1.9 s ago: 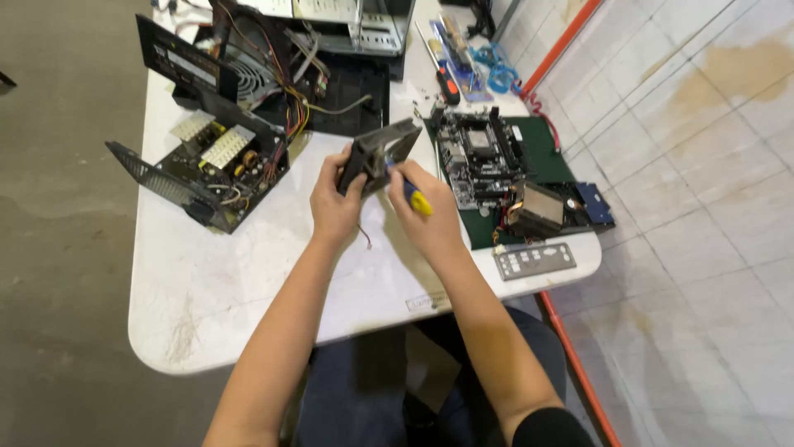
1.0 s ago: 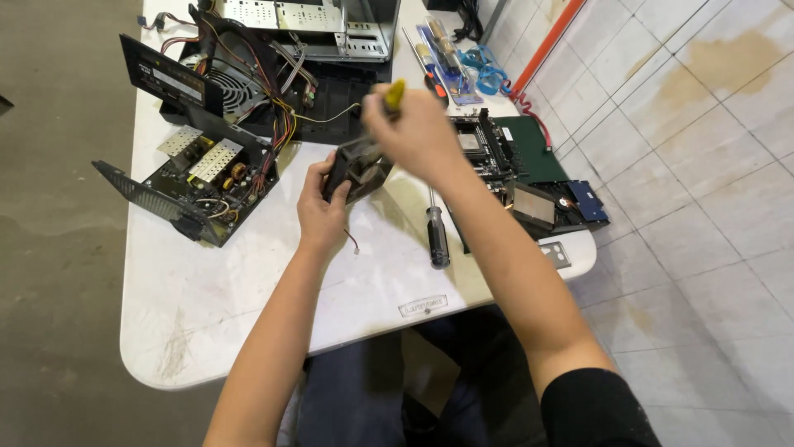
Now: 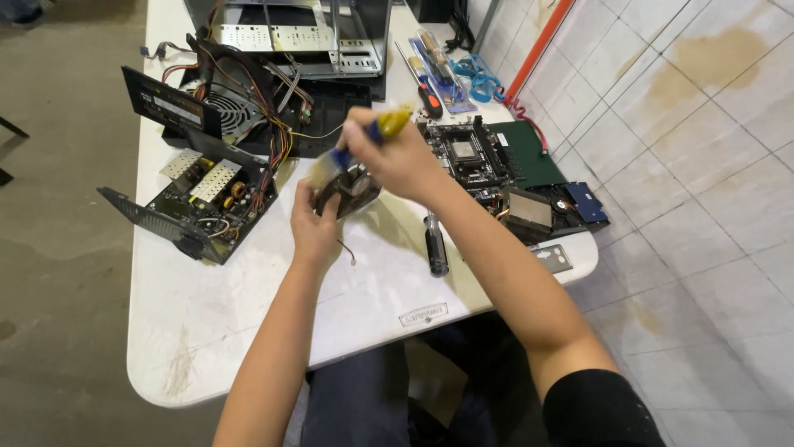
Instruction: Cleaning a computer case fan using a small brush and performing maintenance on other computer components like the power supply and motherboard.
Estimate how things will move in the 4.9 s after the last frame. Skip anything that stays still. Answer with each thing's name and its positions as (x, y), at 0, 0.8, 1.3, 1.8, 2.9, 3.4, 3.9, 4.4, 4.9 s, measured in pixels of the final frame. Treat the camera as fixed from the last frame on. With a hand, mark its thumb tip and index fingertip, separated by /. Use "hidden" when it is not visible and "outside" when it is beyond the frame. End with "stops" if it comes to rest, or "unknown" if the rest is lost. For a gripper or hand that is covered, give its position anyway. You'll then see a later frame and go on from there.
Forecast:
black computer case fan: (349, 191) (363, 176) (365, 176) (364, 178) (362, 217) (354, 220) (339, 201) (313, 220) (319, 226)
blue and yellow paintbrush: (354, 147) (445, 90) (448, 77) (436, 106) (400, 186) (380, 176) (449, 152) (459, 187) (405, 194)
left hand: (335, 195)/(327, 183) (340, 194)/(330, 177) (343, 195)/(333, 180) (339, 195)/(328, 177) (349, 263)/(338, 202) (351, 213)/(363, 196) (303, 205)/(315, 203) (279, 217)/(282, 210) (254, 235)/(285, 227)
right hand: (343, 130)/(345, 153) (431, 97)/(442, 116) (434, 85)/(449, 105) (427, 102)/(423, 113) (403, 218)/(404, 218) (394, 203)/(389, 206) (460, 158)/(431, 131) (470, 176)/(466, 181) (382, 195)/(402, 201)

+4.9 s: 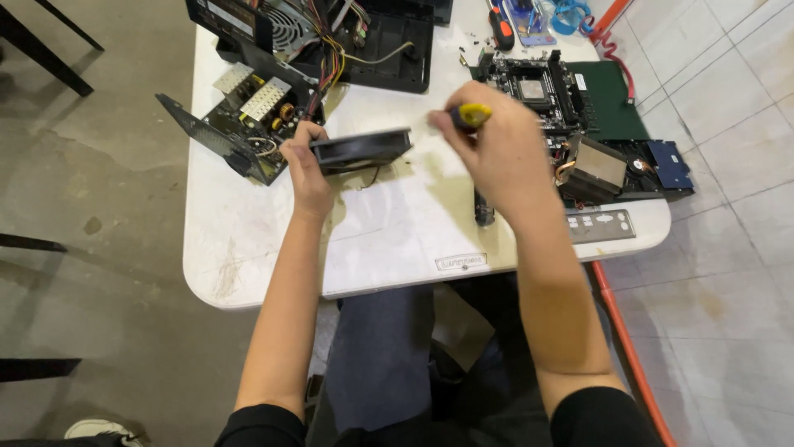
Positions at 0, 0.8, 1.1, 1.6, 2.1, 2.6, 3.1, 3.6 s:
black computer case fan: (361, 150) (375, 139) (373, 144) (361, 136) (359, 133) (352, 123) (345, 122) (248, 74)
blue and yellow paintbrush: (457, 118) (546, 112) (537, 118) (429, 175) (414, 178) (412, 173) (464, 157) (429, 161)
left hand: (295, 149)/(328, 148) (330, 138)/(336, 141) (330, 134)/(337, 140) (312, 116)/(324, 125) (307, 105)/(321, 123) (300, 96)/(317, 119) (281, 103)/(299, 108) (90, 54)/(128, 52)
right hand: (431, 117)/(452, 126) (543, 100)/(542, 109) (536, 105)/(536, 114) (431, 187)/(425, 176) (412, 191)/(404, 184) (406, 197)/(403, 192) (471, 160)/(463, 160) (418, 170)/(422, 170)

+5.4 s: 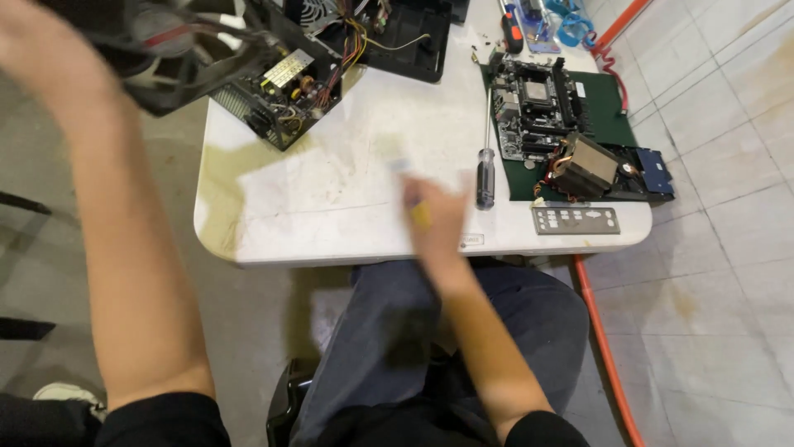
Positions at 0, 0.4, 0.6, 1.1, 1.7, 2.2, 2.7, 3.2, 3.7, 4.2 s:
black computer case fan: (161, 37) (256, 64) (319, 63) (382, 92) (383, 105) (385, 107) (386, 100) (383, 101) (382, 101) (386, 107)
blue and yellow paintbrush: (408, 186) (372, 226) (501, 190) (405, 169) (433, 156) (433, 144) (441, 131) (429, 151) (433, 142) (449, 117)
left hand: outside (119, 18)/(167, 40) (213, 32)/(262, 46) (307, 86)/(335, 88) (315, 92)/(339, 95) (320, 85)/(324, 89) (323, 83)/(322, 85) (324, 82)/(324, 79) (315, 78)/(315, 81) (327, 78)/(332, 74)
right hand: (393, 201)/(394, 190) (397, 213)/(385, 223) (519, 210)/(506, 190) (419, 185)/(410, 175) (445, 160)/(437, 155) (436, 155)/(429, 148) (445, 139)/(436, 136) (445, 141)/(439, 148) (439, 154)/(430, 149) (464, 121)/(450, 116)

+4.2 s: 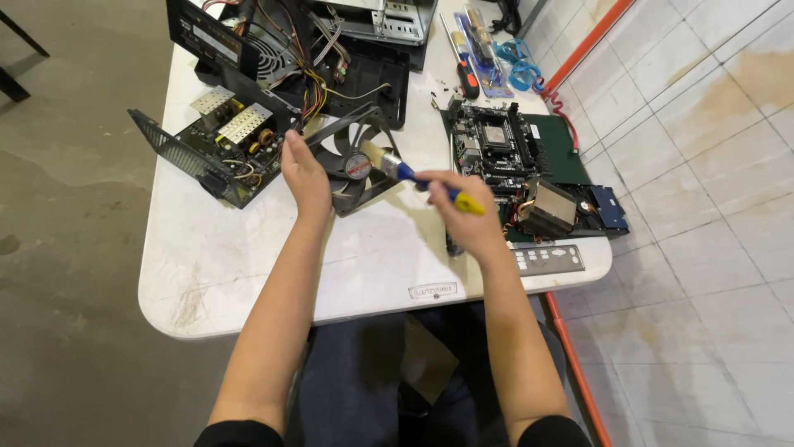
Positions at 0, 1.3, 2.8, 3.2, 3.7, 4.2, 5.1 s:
black computer case fan: (352, 160) (364, 169) (366, 157) (358, 144) (355, 153) (358, 152) (370, 156)
blue and yellow paintbrush: (417, 176) (386, 209) (380, 190) (373, 196) (400, 217) (415, 202) (403, 216)
left hand: (290, 136)/(296, 128) (307, 135)/(322, 124) (334, 140)/(335, 144) (340, 142)/(331, 139) (282, 137)/(307, 136) (278, 136)/(309, 140) (297, 142)/(316, 141)
right hand: (433, 180)/(418, 175) (402, 204)/(389, 199) (375, 188)/(370, 187) (373, 201)/(366, 193) (412, 233)/(401, 222) (423, 224)/(410, 216) (404, 227)/(394, 220)

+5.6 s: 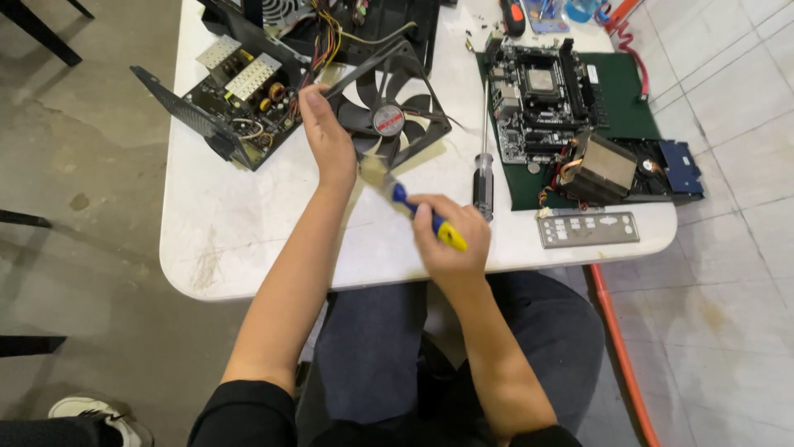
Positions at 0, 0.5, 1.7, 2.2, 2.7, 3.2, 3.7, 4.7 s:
black computer case fan: (386, 109) (371, 108) (248, 28) (295, 113) (363, 221) (399, 194) (374, 137) (364, 137)
blue and yellow paintbrush: (411, 202) (414, 218) (284, 312) (387, 327) (410, 162) (470, 166) (502, 149) (424, 211)
left hand: (304, 99)/(329, 94) (288, 100)/(312, 93) (70, 14)/outside (275, 129)/(296, 136) (381, 198)/(418, 210) (304, 188)/(374, 189) (314, 119)/(328, 115) (237, 123)/(318, 99)
right hand: (425, 209)/(409, 207) (433, 223)/(419, 215) (293, 311)/(299, 296) (430, 271)/(428, 269) (400, 190)/(417, 181) (449, 177)/(473, 185) (485, 164)/(482, 153) (444, 223)/(435, 214)

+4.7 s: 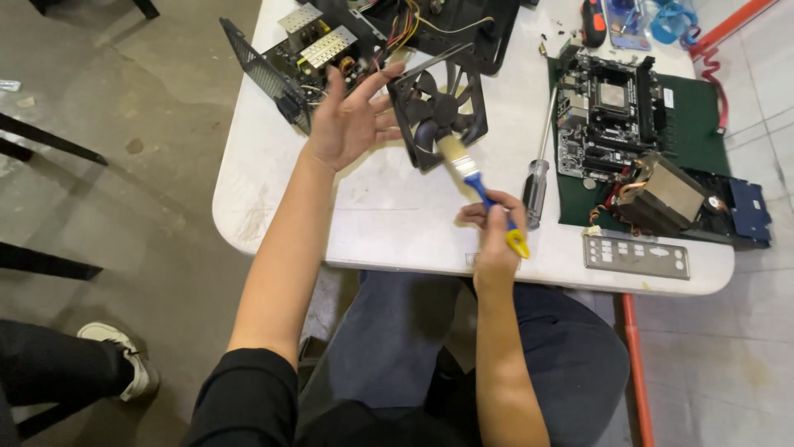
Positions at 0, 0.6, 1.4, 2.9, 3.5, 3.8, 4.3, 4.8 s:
black computer case fan: (439, 107) (452, 109) (454, 113) (452, 103) (453, 105) (454, 107) (456, 100) (452, 78)
blue and yellow paintbrush: (480, 192) (502, 162) (474, 171) (514, 137) (509, 131) (490, 152) (508, 130) (568, 170)
left hand: (327, 70)/(400, 64) (417, 118)/(415, 84) (420, 125)/(424, 92) (414, 113)/(416, 97) (415, 113)/(418, 95) (419, 114)/(422, 96) (421, 110)/(424, 86) (454, 38)/(462, 17)
right hand: (499, 207)/(491, 198) (499, 179)/(492, 175) (480, 173)/(471, 174) (505, 156)/(502, 149) (497, 154)/(499, 140) (493, 157)/(491, 143) (496, 155)/(490, 144) (585, 182)/(572, 176)

